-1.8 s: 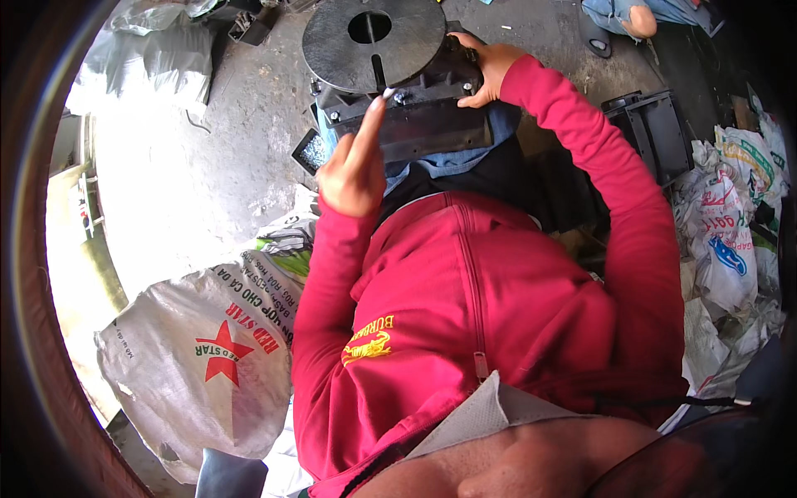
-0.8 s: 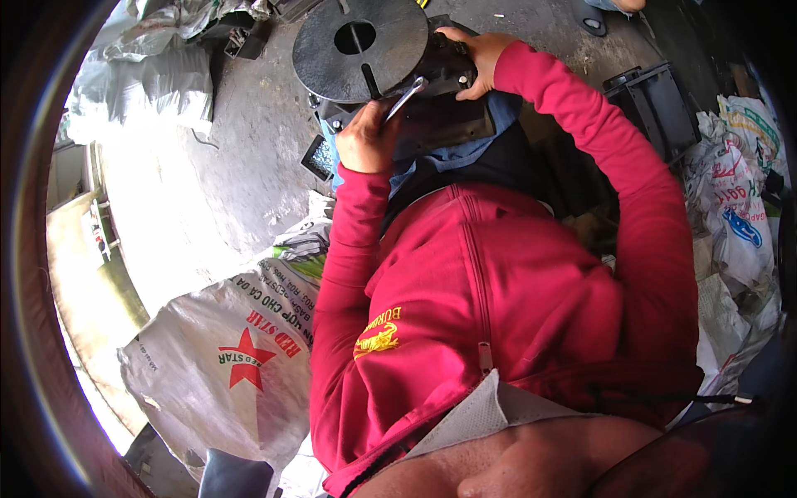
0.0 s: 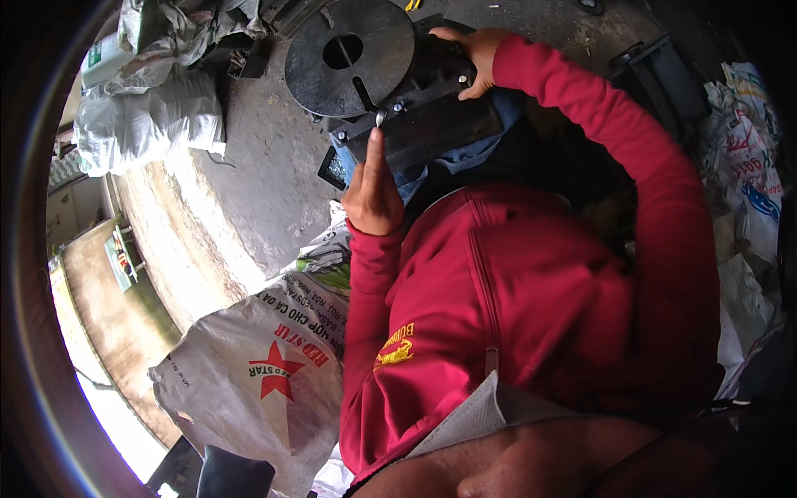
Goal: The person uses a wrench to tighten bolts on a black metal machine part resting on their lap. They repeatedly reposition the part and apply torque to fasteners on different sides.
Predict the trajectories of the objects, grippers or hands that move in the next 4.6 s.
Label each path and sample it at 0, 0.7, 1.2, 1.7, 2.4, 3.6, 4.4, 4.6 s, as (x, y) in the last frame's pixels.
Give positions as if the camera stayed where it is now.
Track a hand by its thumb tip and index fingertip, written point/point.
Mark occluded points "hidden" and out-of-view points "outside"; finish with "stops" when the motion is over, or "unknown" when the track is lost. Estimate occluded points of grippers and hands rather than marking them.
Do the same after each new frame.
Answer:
black metal machine part with round disc: (390, 91) (392, 91) (389, 90) (385, 90) (381, 88) (402, 83) (357, 30) (359, 32)
silver wrench: (379, 127) (393, 121) (388, 115) (384, 117) (374, 122) (321, 97) hidden hidden
left hand: (377, 165)/(372, 131) (385, 159)/(383, 126) (384, 143)/(384, 111) (374, 155)/(376, 120) (365, 154)/(367, 123) (367, 138)/(319, 88) (326, 84)/(309, 53) (327, 81)/(312, 55)
right hand: (464, 95)/(425, 30) (469, 97)/(431, 35) (464, 97)/(422, 36) (467, 92)/(426, 31) (467, 99)/(425, 35) (470, 92)/(454, 40) (439, 26)/(429, 6) (435, 28)/(432, 8)

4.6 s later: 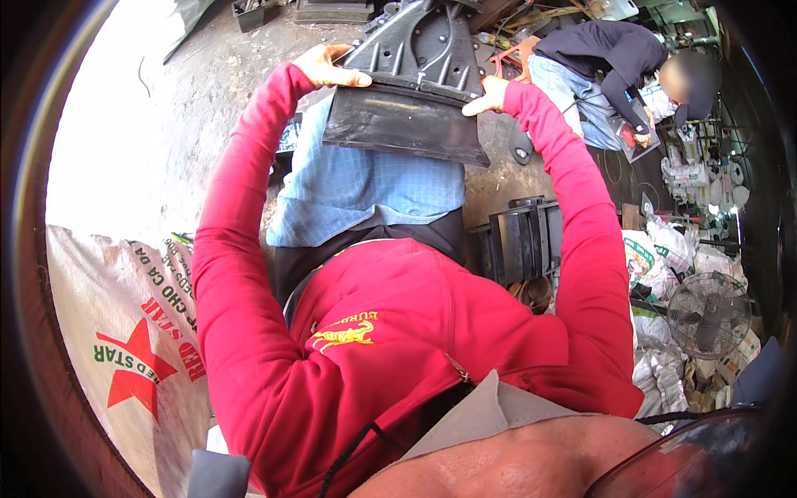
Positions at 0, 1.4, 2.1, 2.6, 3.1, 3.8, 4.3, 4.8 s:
black metal machine part with round disc: (411, 72) (417, 95) (402, 99) (407, 105) stops
silver wrench: hidden (355, 91) (302, 99) (322, 105) (392, 108) (419, 120) (418, 115) (405, 119)
left hand: (362, 82)/(354, 53) (349, 108)/(350, 97) (306, 111)/(312, 106) (321, 126)/(324, 110) (370, 135)/(386, 108) (398, 139)/(417, 115) (413, 123)/(403, 116) (379, 149)/(404, 123)
right hand: (460, 114)/(460, 99) (447, 140)/(440, 111) (453, 139)/(445, 109) (450, 151)/(447, 103) (447, 152)/(446, 99) (444, 153)/(452, 98) stops

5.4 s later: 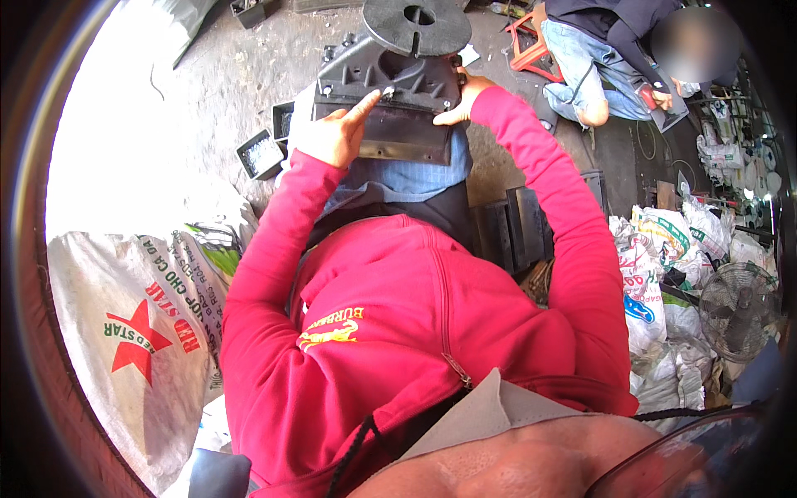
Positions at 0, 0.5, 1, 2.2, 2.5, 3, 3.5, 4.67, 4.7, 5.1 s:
black metal machine part with round disc: (391, 77) (389, 77) (391, 103) (391, 106) (399, 109) (391, 104) (391, 104) (397, 108) stops
silver wrench: (381, 96) (279, 71) (306, 111) (323, 89) (318, 144) (312, 160) (378, 195) (303, 172) (293, 154) (250, 155)
left hand: (357, 123)/(377, 93) (299, 78)/(297, 84) (330, 125)/(321, 128) (341, 142)/(322, 79) (306, 162)/(306, 147) (318, 178)/(330, 169) (382, 202)/(379, 171) (321, 177)/(310, 177) (308, 170)/(293, 178) (262, 158)/(258, 157)
right hand: (439, 130)/(453, 65) (442, 129)/(452, 68) (452, 144)/(450, 99) (453, 147)/(450, 100) (454, 149)/(452, 103) (488, 131)/(489, 100) (396, 151)/(364, 154) (373, 133)/(351, 149) stops

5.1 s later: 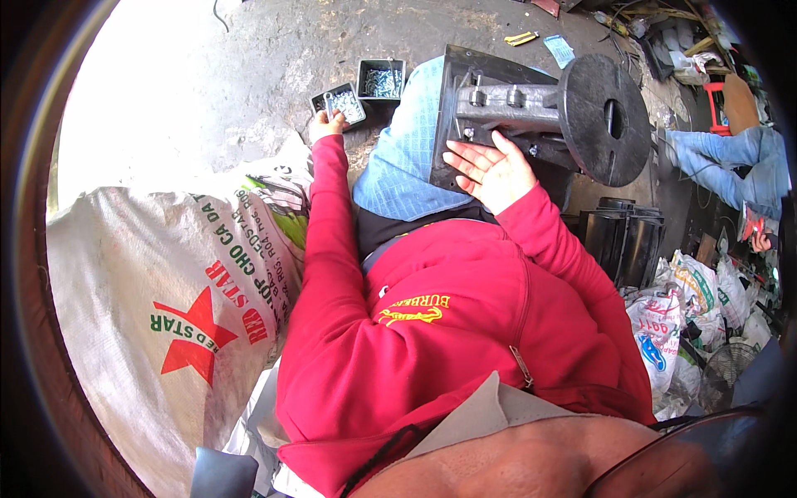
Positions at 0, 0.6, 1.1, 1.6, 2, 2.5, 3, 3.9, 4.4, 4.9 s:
black metal machine part with round disc: (533, 122) (542, 142) (548, 147) (519, 133) (524, 133) (527, 125) (534, 129) stops
silver wrench: (327, 108) (350, 109) hidden hidden hidden hidden (356, 121) (431, 168) (407, 154) (428, 187)
small metal nut: hidden hidden hidden hidden hidden hidden (406, 130) (473, 181) (475, 183) (470, 174)
left hand: (341, 114)/(336, 112) (351, 120)/(347, 113) (343, 123)/(342, 123) (349, 125)/(338, 117) (352, 124)/(336, 119) (351, 104)/(344, 108) (392, 130)/(394, 127) (465, 184)/(462, 179) (445, 172)/(442, 171) (451, 163)/(458, 149)
right hand: (496, 133)/(459, 143) (503, 149)/(472, 156) (497, 158)/(462, 160) (477, 147)/(448, 148) (477, 138)/(440, 144) (479, 141)/(439, 142) (487, 144)/(460, 142) (480, 192)/(481, 179) (478, 192)/(477, 178) (480, 178)/(468, 168)

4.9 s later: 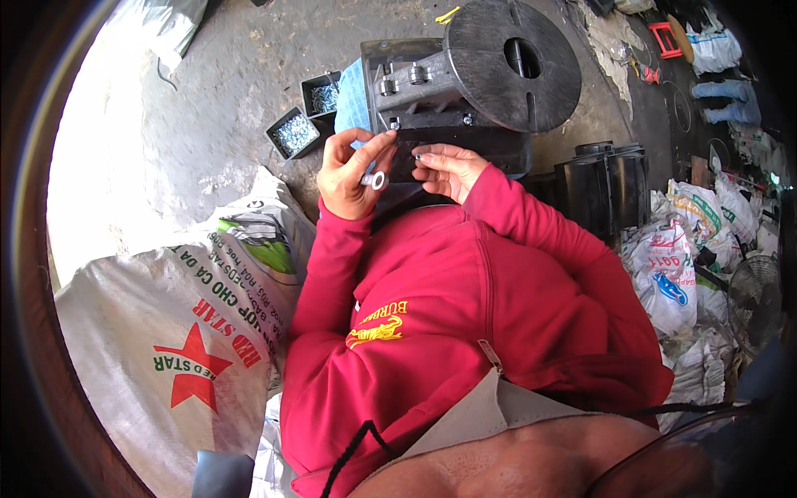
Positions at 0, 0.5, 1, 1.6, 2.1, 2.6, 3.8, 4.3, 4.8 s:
silver wrench: (371, 181) (368, 144) (356, 149) (380, 147) (381, 144) (360, 158) (322, 157) (365, 171) (376, 163)
small metal nut: (417, 157) hidden hidden hidden hidden (384, 125) hidden hidden hidden
left hand: (389, 152)/(388, 136) (391, 133)/(386, 124) (388, 135)/(382, 128) (396, 136)/(385, 124) (383, 144)/(386, 123) (376, 132)/(370, 122) (367, 132)/(359, 123) (384, 137)/(384, 129) (387, 143)/(385, 133)
right hand: (427, 158)/(415, 152) (412, 138)/(399, 141) (412, 139)/(396, 137) (417, 119)/(403, 126) (416, 121)/(399, 127) (416, 122)/(397, 129) (420, 120)/(395, 131) (413, 124)/(394, 130) (406, 127)/(390, 130)

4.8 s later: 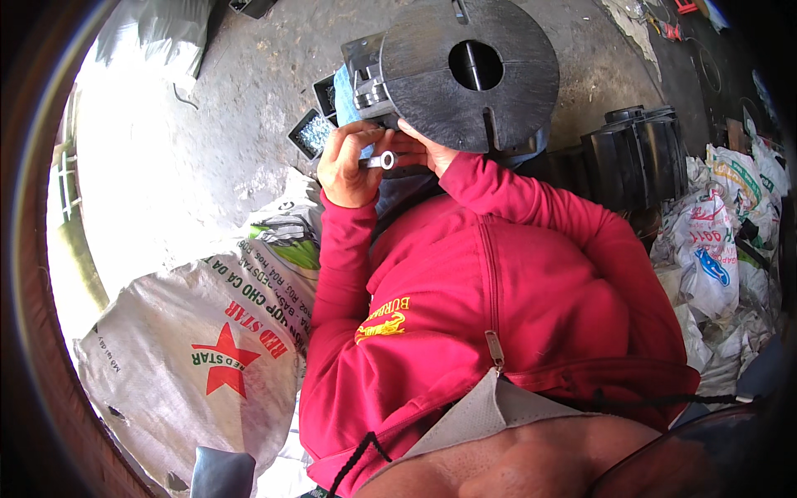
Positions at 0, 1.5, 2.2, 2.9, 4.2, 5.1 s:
black metal machine part with round disc: (448, 90) (422, 80) (421, 82) (417, 86) (410, 91) (449, 78)
silver wrench: (374, 162) (336, 154) (352, 157) (354, 163) hidden (339, 212)
left hand: (383, 140)/(376, 133) (363, 135)/(328, 119) (366, 140)/(335, 120) (365, 141)/(335, 125) (349, 151)/(314, 128) (361, 177)/(358, 176)
right hand: (405, 120)/(392, 124) (384, 114)/(371, 116) (381, 113)/(367, 116) (385, 117)/(368, 123) (383, 127)/(362, 133) (409, 117)/(387, 132)

